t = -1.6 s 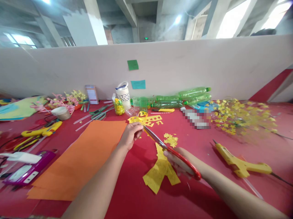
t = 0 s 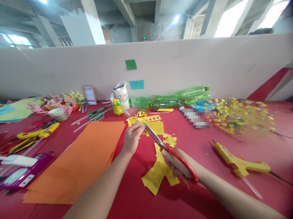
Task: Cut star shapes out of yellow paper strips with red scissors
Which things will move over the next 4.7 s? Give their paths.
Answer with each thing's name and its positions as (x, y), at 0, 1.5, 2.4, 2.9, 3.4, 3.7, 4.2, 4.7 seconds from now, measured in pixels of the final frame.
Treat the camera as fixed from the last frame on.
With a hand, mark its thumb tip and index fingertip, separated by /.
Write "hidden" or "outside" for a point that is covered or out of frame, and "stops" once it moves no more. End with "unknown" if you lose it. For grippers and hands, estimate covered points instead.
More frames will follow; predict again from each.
red-handled scissors: (167, 148) (192, 127) (183, 130) (177, 136) (170, 143) stops
yellow paper strip: (155, 128) (173, 127) (163, 133) (158, 139) (139, 127) (137, 126) stops
right hand: (160, 153)/(171, 166) (180, 131)/(185, 137) (173, 139)/(180, 150) (168, 143)/(173, 150) (164, 151)/(177, 154) (165, 151)/(176, 156) (163, 153)/(177, 157) (165, 150)/(173, 157)

